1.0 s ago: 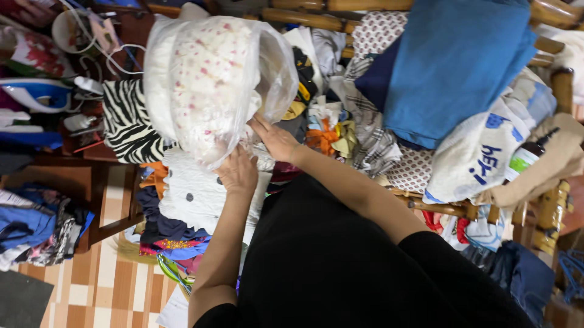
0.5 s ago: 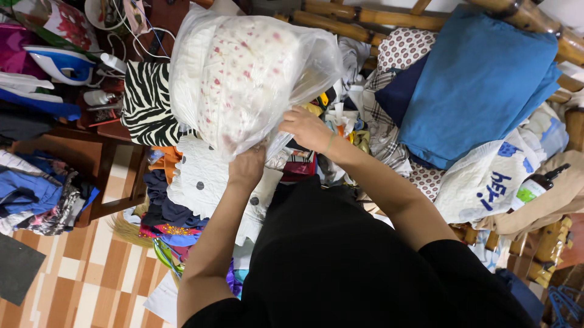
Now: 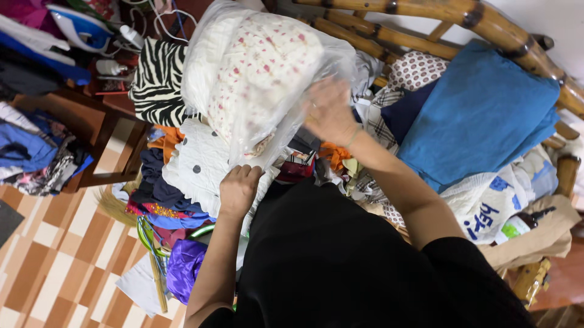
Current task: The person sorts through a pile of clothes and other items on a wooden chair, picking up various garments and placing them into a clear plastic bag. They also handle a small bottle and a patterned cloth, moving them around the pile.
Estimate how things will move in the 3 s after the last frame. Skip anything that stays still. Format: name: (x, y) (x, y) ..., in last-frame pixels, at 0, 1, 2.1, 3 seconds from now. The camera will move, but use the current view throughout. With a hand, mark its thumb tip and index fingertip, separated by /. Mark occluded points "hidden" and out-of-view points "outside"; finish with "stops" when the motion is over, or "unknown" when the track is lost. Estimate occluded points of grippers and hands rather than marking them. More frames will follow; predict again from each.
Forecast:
clear plastic bag stuffed with white floral fabric: (263, 80) (256, 85) (254, 79) (249, 82)
left hand: (259, 174)/(256, 175) (253, 157)/(254, 162) (255, 134)/(265, 136) (246, 150)/(243, 150)
right hand: (303, 116)/(299, 96) (280, 130)/(274, 127) (265, 165)/(260, 166) (244, 139)/(244, 140)

